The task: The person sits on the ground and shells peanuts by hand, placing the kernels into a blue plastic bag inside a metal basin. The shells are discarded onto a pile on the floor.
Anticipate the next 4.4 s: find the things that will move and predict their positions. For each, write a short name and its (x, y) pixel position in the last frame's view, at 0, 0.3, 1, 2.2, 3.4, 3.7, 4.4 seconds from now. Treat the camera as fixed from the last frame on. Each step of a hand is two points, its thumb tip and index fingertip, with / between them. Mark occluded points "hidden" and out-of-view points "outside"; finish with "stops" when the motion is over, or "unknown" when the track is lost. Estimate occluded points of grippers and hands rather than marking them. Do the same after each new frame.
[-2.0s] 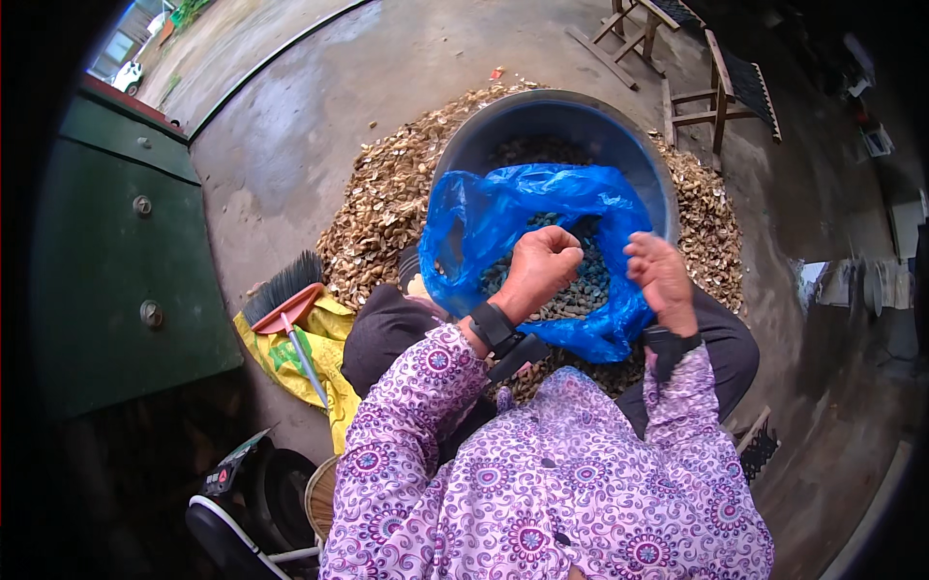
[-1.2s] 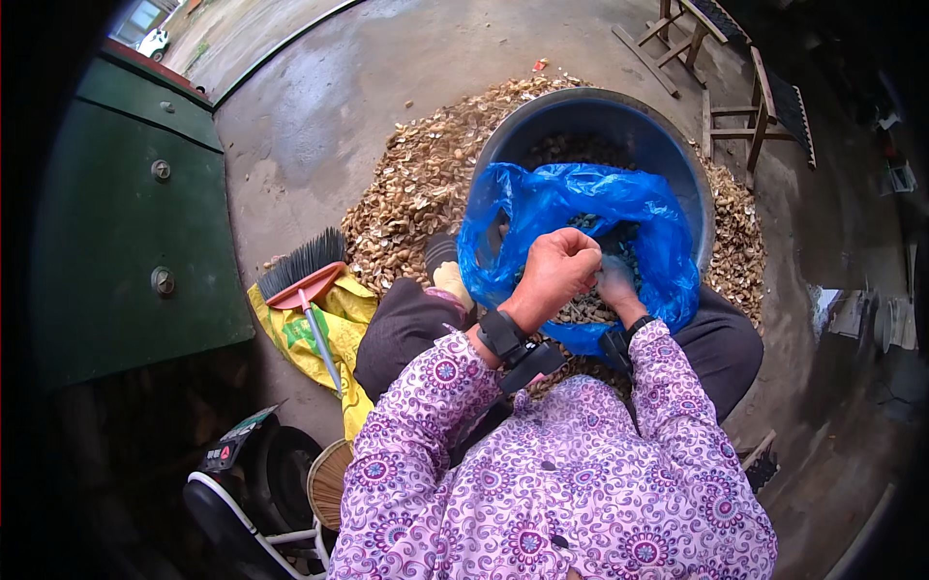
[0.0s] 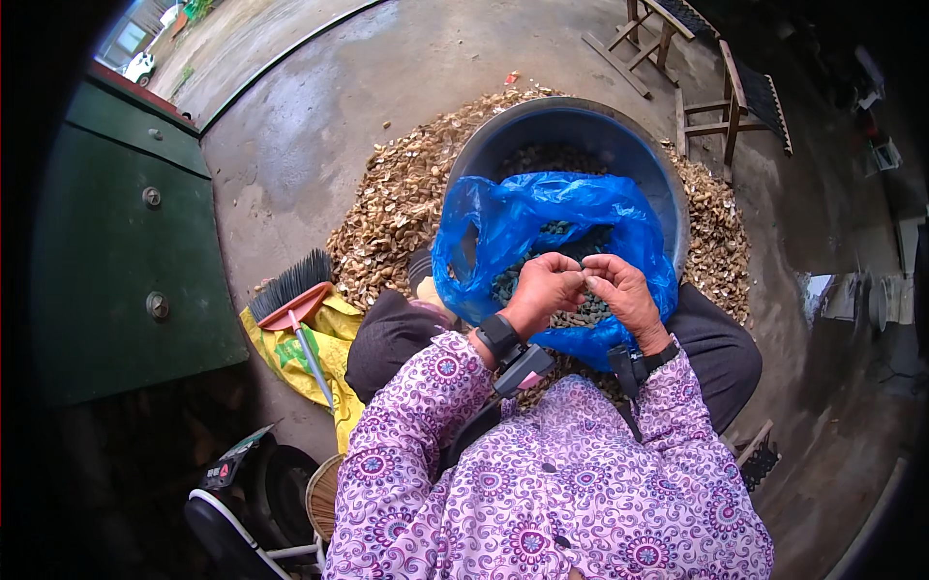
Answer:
peanut pod: (586, 274) (585, 276) (588, 288) (581, 293) hidden hidden hidden
left hand: (588, 278)/(582, 273) (585, 276)/(582, 273) (589, 291)/(585, 286) (580, 300)/(571, 294) (552, 246)/(552, 246) (560, 248)/(562, 248) (556, 255)/(558, 254)
right hand: (591, 279)/(585, 264) (592, 283)/(586, 277) (593, 296)/(588, 287) (586, 292)/(580, 298) (536, 319)/(522, 301) (587, 306)/(583, 293) (564, 276)/(562, 271)

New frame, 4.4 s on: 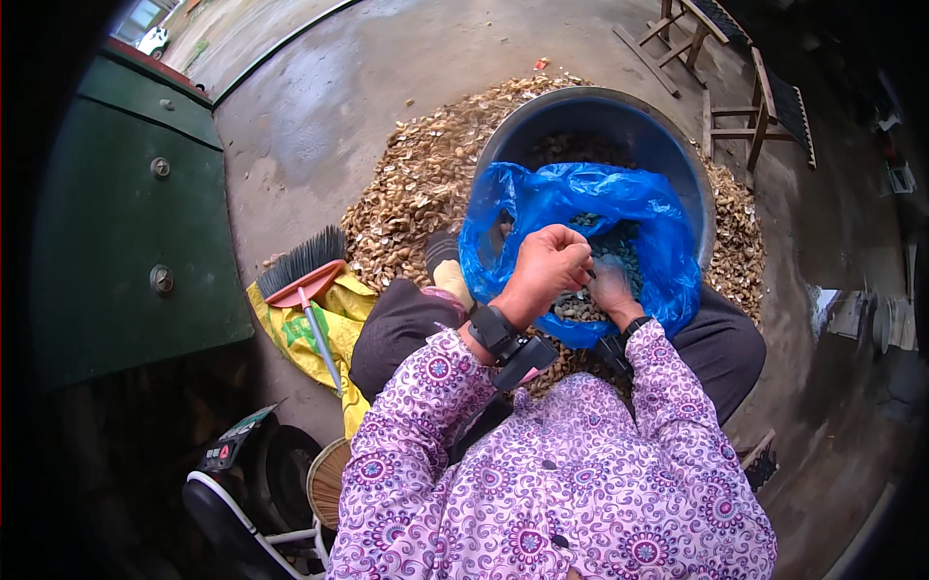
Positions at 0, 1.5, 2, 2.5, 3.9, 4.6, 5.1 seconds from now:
peanut pod: hidden (612, 269) (611, 269) (614, 280) (609, 293) hidden hidden
left hand: (587, 248)/(588, 246) (616, 272)/(608, 270) (610, 266)/(608, 265) (617, 282)/(612, 278) (597, 295)/(589, 291) (596, 263)/(593, 251) (594, 249)/(591, 241)
right hand: (585, 269)/(583, 263) (623, 272)/(612, 267) (616, 276)/(608, 266) (619, 283)/(613, 276) (619, 287)/(610, 287) (708, 256)/(698, 257) (614, 286)/(616, 281)

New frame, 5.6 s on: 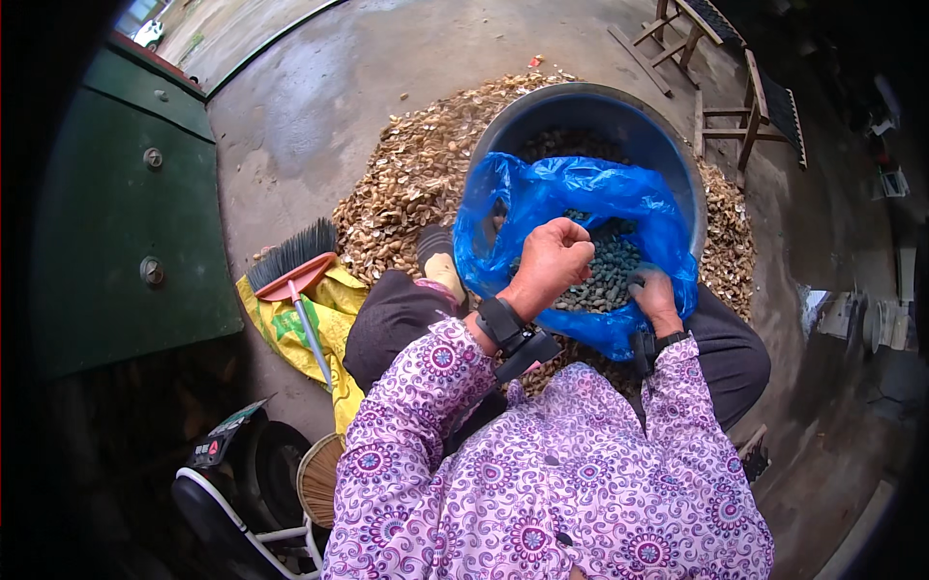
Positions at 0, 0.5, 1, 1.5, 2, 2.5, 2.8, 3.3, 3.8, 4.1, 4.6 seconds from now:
peanut pod: hidden hidden (599, 281) (607, 276) (604, 282) (604, 292) (601, 286) (622, 271) hidden hidden hidden
left hand: (592, 248)/(589, 242) (592, 255)/(591, 250) (594, 271)/(587, 268) (607, 273)/(600, 275) (606, 284)/(600, 281) (602, 293)/(598, 293) (600, 292)/(596, 292) (604, 271)/(600, 272) (618, 275)/(616, 273) (607, 274)/(605, 268) (600, 275)/(594, 269)
right hand: (634, 284)/(632, 277) (605, 292)/(602, 285) (601, 288)/(604, 279) (610, 284)/(604, 274) (612, 286)/(605, 281) (609, 295)/(603, 292) (606, 292)/(602, 289) (626, 268)/(621, 271) (685, 252)/(669, 252) (631, 261)/(631, 259) (609, 283)/(610, 279)

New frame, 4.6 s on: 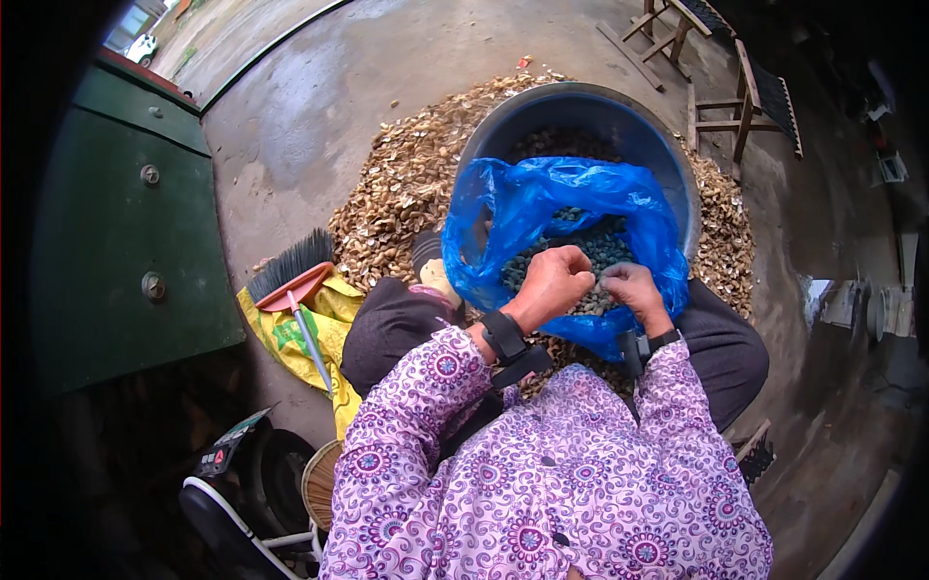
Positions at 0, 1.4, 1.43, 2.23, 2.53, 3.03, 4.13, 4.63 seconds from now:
peanut pod: (601, 283) (595, 284) (595, 285) (611, 277) (621, 275) (648, 277) hidden hidden
left hand: (592, 276)/(587, 270) (597, 292)/(593, 288) (597, 291)/(592, 287) (589, 267)/(585, 269) (594, 265)/(587, 268) (638, 283)/(632, 277) (573, 277)/(545, 252) (626, 305)/(613, 275)
right hand: (604, 283)/(606, 279) (600, 292)/(597, 290) (599, 292)/(596, 290) (614, 272)/(611, 271) (627, 271)/(620, 269) (667, 258)/(656, 264) (778, 256)/(756, 242) (772, 256)/(749, 242)

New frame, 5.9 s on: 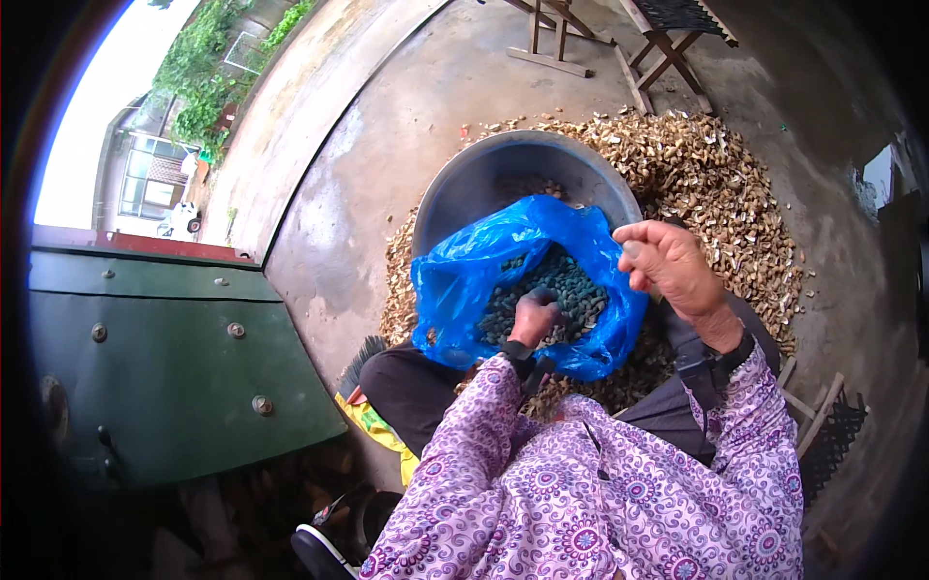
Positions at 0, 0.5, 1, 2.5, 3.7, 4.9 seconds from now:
peanut pod: hidden (552, 307) (543, 304) (548, 323) (515, 305) hidden
left hand: (559, 303)/(560, 296) (555, 311)/(555, 304) (538, 309)/(540, 303) (548, 327)/(547, 322) (514, 305)/(513, 303) (539, 321)/(538, 309)
right hand: (632, 243)/(619, 239) (559, 311)/(555, 302) (553, 308)/(550, 309) (555, 327)/(550, 327) (554, 283)/(556, 291) (614, 242)/(594, 255)

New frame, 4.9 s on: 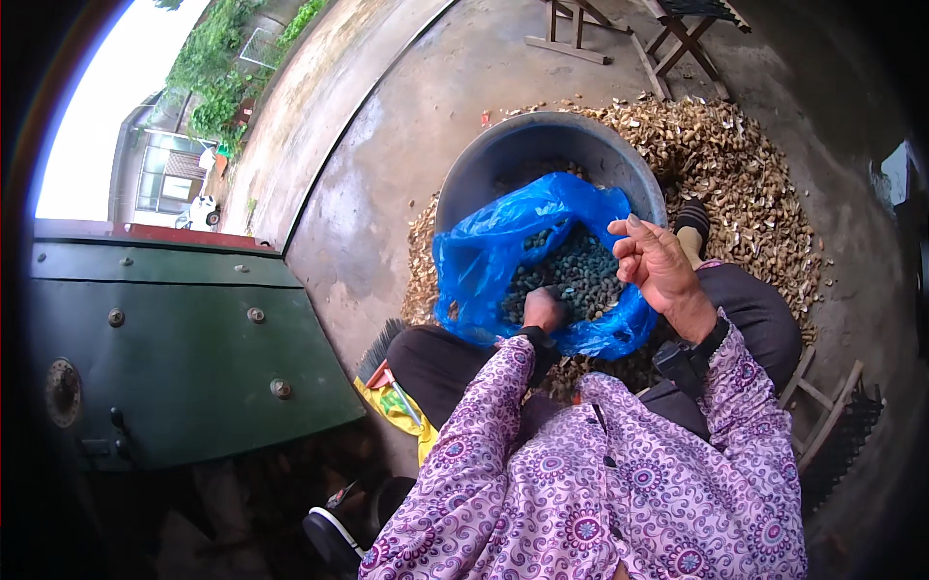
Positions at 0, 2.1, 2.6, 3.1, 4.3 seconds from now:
peanut pod: hidden (584, 292) (586, 280) (583, 283) (619, 316)
left hand: (561, 304)/(560, 292) (584, 295)/(585, 291) (573, 283)/(572, 276) (564, 285)/(567, 277) (618, 314)/(622, 307)
right hand: (636, 216)/(617, 230) (592, 293)/(589, 293) (598, 275)/(588, 275) (599, 272)/(586, 271) (739, 184)/(716, 182)

